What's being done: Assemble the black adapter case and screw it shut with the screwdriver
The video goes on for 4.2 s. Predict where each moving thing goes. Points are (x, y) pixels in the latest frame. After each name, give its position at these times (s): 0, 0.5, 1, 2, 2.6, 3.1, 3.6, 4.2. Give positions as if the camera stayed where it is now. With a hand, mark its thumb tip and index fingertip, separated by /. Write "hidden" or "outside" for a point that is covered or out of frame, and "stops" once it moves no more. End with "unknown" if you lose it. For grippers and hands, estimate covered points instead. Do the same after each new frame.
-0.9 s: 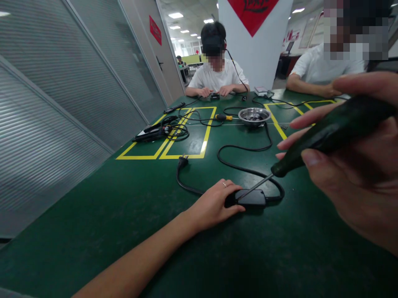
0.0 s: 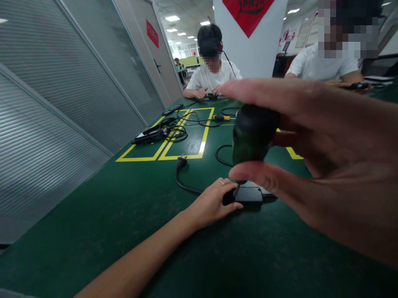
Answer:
green-handled screwdriver: (251, 141) (255, 136) (263, 133) (326, 156) (290, 173) (315, 177) stops
black adapter case top cover: (248, 194) (247, 194) (247, 194) (248, 194) (220, 176) (219, 173) (252, 183) (282, 180)
black adapter case bottom shell: (250, 203) (250, 204) (249, 203) (249, 204) (224, 184) (222, 183) (221, 189) (221, 186)
circuit board with black power cord: (263, 197) (263, 198) (263, 197) (263, 197) (232, 178) (230, 179) (222, 181) (219, 180)
left hand: (244, 207)/(243, 189) (243, 207)/(243, 190) (243, 208)/(244, 189) (254, 214)/(250, 184) (224, 184)/(224, 173) (220, 182)/(222, 171) (231, 191)/(231, 171) (224, 186)/(222, 172)

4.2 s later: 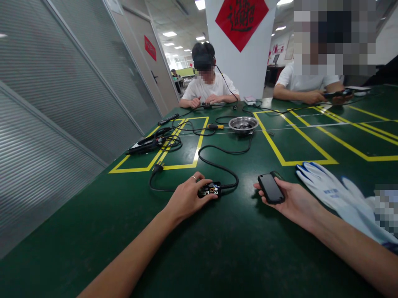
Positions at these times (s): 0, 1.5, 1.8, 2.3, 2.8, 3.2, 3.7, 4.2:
black adapter case top cover: (271, 188) (261, 181) stops
black adapter case bottom shell: (213, 196) (210, 193) (212, 195) (242, 217) (243, 220) (243, 221) (242, 222) (240, 223)
circuit board with black power cord: (211, 190) (209, 181) (208, 182) (212, 186) (241, 212) stops
left hand: (216, 196)/(214, 182) (210, 185)/(208, 178) (210, 186)/(207, 178) (215, 191)/(213, 181) (243, 222)/(242, 204) (238, 227)/(241, 202) (235, 226)/(241, 207) (246, 235)/(244, 193)
right hand: (276, 176)/(260, 180) (218, 215)/(208, 202) (221, 206)/(217, 199) (263, 223)/(255, 207) (265, 216)/(253, 208) (268, 217)/(255, 208) (263, 216)/(253, 211) (262, 216)/(254, 215)

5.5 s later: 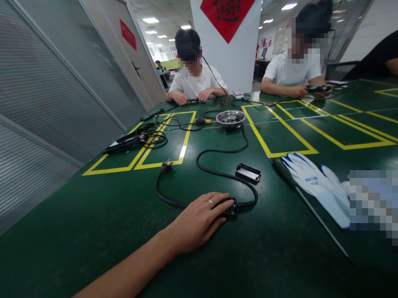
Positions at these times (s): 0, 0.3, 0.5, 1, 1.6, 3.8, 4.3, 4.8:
green-handled screwdriver: (285, 175) (285, 175) (285, 175) (285, 175) (285, 175) (328, 158) (322, 161) (322, 162)
black adapter case top cover: (248, 173) (248, 173) (248, 174) (253, 173) (218, 199) (225, 206) stops
black adapter case bottom shell: (230, 215) (231, 216) (230, 217) (227, 217) (221, 221) (226, 216) stops
small black screw: hidden hidden hidden hidden hidden (241, 170) (241, 170) (232, 190)
left hand: (223, 219)/(237, 204) (223, 220)/(236, 205) (223, 220)/(237, 205) (224, 222)/(235, 202) (221, 210)/(223, 186) (225, 221)/(233, 198) (227, 223)/(233, 197) (228, 221)/(231, 201)

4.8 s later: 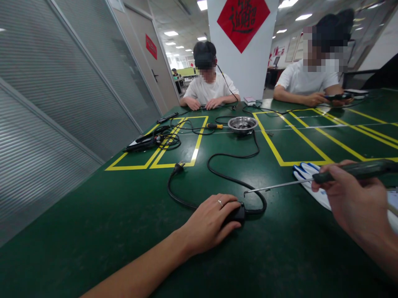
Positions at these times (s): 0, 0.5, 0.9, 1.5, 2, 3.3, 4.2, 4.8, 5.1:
green-handled screwdriver: (343, 173) (342, 175) (340, 176) (341, 176) (341, 175) (383, 174) (331, 180) (315, 185) (311, 185)
black adapter case top cover: (236, 212) (237, 212) (236, 212) (236, 211) (237, 212) (234, 211) (240, 204) stops
circuit board with black power cord: (246, 212) (247, 212) (247, 212) (247, 212) (247, 211) (248, 212) (255, 205) stops
small black screw: (245, 195) (243, 205) (243, 206) (242, 204) (243, 203) hidden hidden hidden hidden
small black screw: (268, 190) (268, 190) (268, 190) (268, 190) (268, 190) (269, 190) (234, 198) (227, 207) (227, 208)
left hand: (239, 226)/(243, 206) (238, 225)/(243, 206) (239, 224)/(244, 207) (239, 224)/(243, 207) (238, 223)/(245, 208) (237, 229)/(240, 205) (219, 200)/(228, 198) (218, 200)/(228, 201) (220, 202)/(229, 204)
right hand: (329, 167)/(333, 168) (326, 171)/(330, 170) (325, 171)/(327, 171) (327, 171)/(330, 170) (328, 171)/(331, 170) (362, 160)/(371, 166) (321, 174)/(320, 175) (305, 181)/(304, 181) (302, 183)/(301, 180)

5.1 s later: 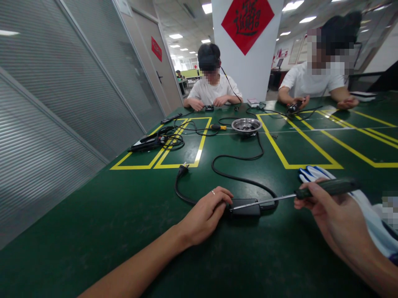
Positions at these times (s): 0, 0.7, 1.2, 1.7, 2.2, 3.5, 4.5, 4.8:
green-handled screwdriver: (320, 190) (342, 184) (370, 186) (370, 182) (359, 161) hidden (313, 148) (314, 143)
black adapter case bottom shell: (245, 216) (247, 217) (252, 215) stops
left hand: (225, 204)/(235, 206) (234, 216)/(234, 205) (246, 220)/(259, 208) stops
right hand: (310, 187)/(309, 184) (330, 177)/(328, 177) (359, 181)/(365, 177) (347, 178)/(361, 165) (363, 157)/(330, 160) unknown

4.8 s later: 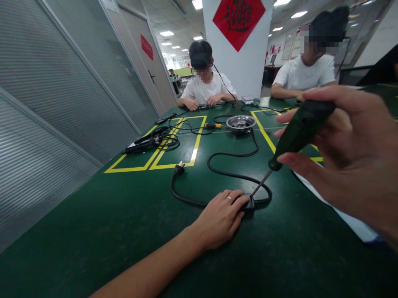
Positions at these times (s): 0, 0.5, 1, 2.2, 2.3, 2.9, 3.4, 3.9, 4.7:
green-handled screwdriver: (297, 135) (298, 131) (302, 139) (234, 149) (237, 150) (235, 147) (235, 152) (325, 119) (302, 129)
black adapter case top cover: (247, 201) (247, 200) (239, 201) (239, 202) (239, 202) (239, 202) (240, 202) (240, 203) (245, 202)
black adapter case bottom shell: (248, 210) (248, 210) (241, 211) (241, 212) (241, 212) (241, 212) (241, 213) (240, 213) (247, 211)
left hand: (244, 214)/(252, 200) (244, 215)/(252, 200) (234, 216)/(234, 196) (236, 218)/(235, 198) (236, 217)/(235, 197) (236, 216)/(235, 198) (236, 219)/(235, 198) (239, 223)/(238, 193) (244, 214)/(253, 199)
right hand: (284, 160)/(309, 93) (292, 154)/(310, 92) (303, 158)/(337, 90) (236, 169)/(231, 114) (232, 170)/(234, 112) (237, 175)/(227, 108) (234, 173)/(226, 114) unknown

